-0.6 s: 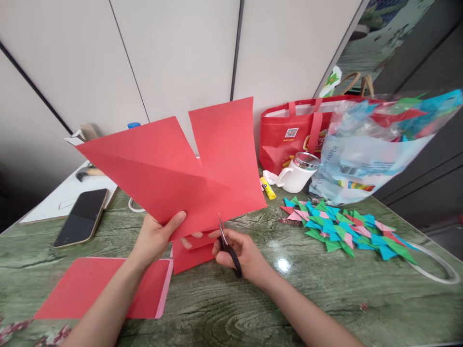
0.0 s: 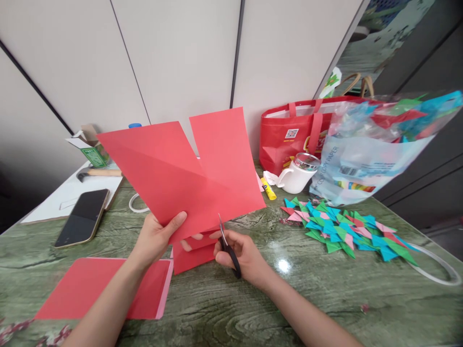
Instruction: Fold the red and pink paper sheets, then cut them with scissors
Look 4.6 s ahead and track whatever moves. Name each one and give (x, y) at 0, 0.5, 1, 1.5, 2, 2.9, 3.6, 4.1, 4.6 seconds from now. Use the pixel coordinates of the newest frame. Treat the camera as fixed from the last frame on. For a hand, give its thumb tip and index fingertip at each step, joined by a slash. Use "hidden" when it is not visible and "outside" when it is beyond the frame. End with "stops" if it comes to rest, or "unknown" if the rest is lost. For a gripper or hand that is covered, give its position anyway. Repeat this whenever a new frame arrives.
creased red paper sheet: (195, 180) (196, 180) (196, 181) (197, 181) (198, 181) (200, 182) (205, 185) stops

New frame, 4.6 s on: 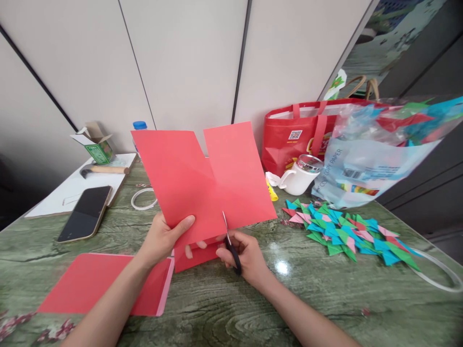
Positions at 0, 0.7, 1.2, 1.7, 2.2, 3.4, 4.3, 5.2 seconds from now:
black-handled scissors: (231, 246) (231, 248) (240, 237) (270, 221) (266, 222) (240, 234) (239, 238) (273, 215)
creased red paper sheet: (208, 184) (201, 188) (182, 177) (213, 187) (210, 189) (203, 190) (208, 199) (223, 203)
left hand: (194, 221)/(198, 224) (197, 222)/(202, 230) (180, 209)/(177, 196) (191, 214)/(194, 205) (192, 214)/(194, 205) (185, 209)/(183, 199) (190, 217)/(190, 207) (193, 219)/(194, 215)
right hand: (216, 253)/(218, 245) (216, 256)/(220, 245) (229, 239)/(229, 228) (250, 216)/(257, 207) (248, 216)/(255, 210) (230, 240)/(226, 222) (231, 243)/(229, 205) (257, 210)/(266, 207)

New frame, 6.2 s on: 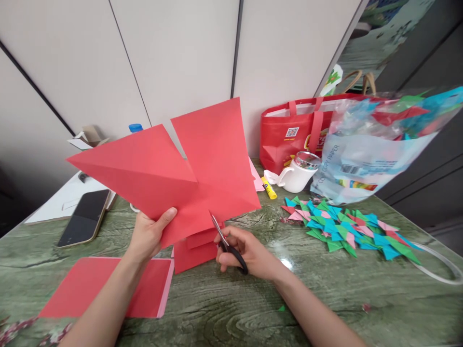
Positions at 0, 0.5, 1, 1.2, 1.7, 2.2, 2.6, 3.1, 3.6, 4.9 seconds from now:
creased red paper sheet: (190, 179) (205, 188) (206, 189) (207, 189) (208, 190) (209, 190) (208, 190) (208, 190) (211, 193) (208, 196)
left hand: (176, 207)/(171, 197) (190, 215)/(188, 208) (190, 218)/(189, 208) (190, 218)/(189, 209) (191, 219)/(190, 209) (191, 219)/(190, 209) stops
right hand: (219, 261)/(218, 246) (215, 255)/(222, 247) (215, 256)/(222, 247) (215, 255)/(222, 247) (216, 256)/(219, 245) (215, 256)/(220, 244) (215, 253)/(219, 243) stops

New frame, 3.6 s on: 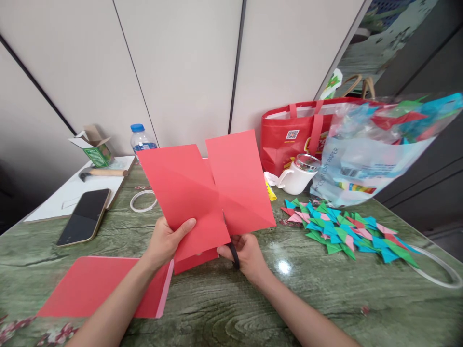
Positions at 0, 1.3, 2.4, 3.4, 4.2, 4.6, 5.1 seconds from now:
creased red paper sheet: (211, 194) (208, 197) (201, 203) (180, 194) (207, 200) (212, 204) (207, 209)
left hand: (194, 220)/(194, 211) (194, 221)/(194, 211) (197, 222)/(197, 214) (185, 212)/(184, 203) (194, 223)/(194, 218) (204, 228)/(202, 226) (205, 228)/(203, 223)
right hand: (215, 252)/(217, 238) (215, 250)/(221, 245) (215, 250)/(222, 241) (231, 265)/(224, 250) (222, 259)/(212, 218) (219, 253)/(214, 232) (218, 253)/(218, 235)

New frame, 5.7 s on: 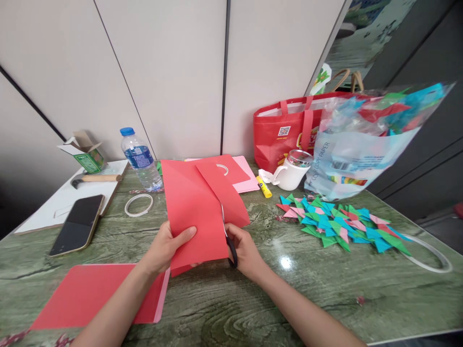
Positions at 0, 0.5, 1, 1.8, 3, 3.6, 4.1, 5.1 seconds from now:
black-handled scissors: (229, 243) (230, 243) (230, 243) (229, 242) (229, 243) (230, 238) (253, 221) (250, 215)
creased red paper sheet: (200, 211) (200, 211) (200, 212) (201, 213) (200, 213) (187, 206) (185, 202) (193, 202)
left hand: (200, 229)/(198, 228) (202, 230)/(199, 228) (202, 230)/(199, 230) (201, 231)/(199, 231) (200, 231)/(200, 228) (192, 224)/(193, 215) (190, 218)/(186, 207) (205, 237)/(195, 207)
right hand: (212, 252)/(214, 238) (213, 251)/(215, 240) (213, 247)/(215, 242) (210, 255)/(215, 239) (213, 245)/(219, 238) (219, 243)/(217, 241) (243, 215)/(249, 209) unknown

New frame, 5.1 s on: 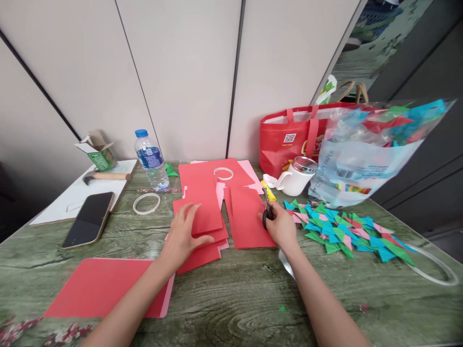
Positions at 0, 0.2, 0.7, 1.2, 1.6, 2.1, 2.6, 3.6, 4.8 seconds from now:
black-handled scissors: (255, 218) (254, 217) (240, 226) (242, 224) (243, 225) (253, 222) (257, 219) (264, 213) (280, 209)
creased red paper sheet: (200, 202) (200, 201) (200, 201) (200, 201) (201, 196) (218, 200) (241, 229) (214, 209) (222, 202)
red paper half-sheet: (246, 215) (246, 215) (253, 217) (258, 215) stops
left hand: (211, 236)/(203, 207) (214, 247)/(206, 208) (205, 228)/(201, 212) (203, 228)/(202, 213) (190, 223)/(199, 218) (206, 233)/(212, 232) (220, 261)/(220, 257) (181, 219)/(188, 219) (199, 227)/(202, 230)

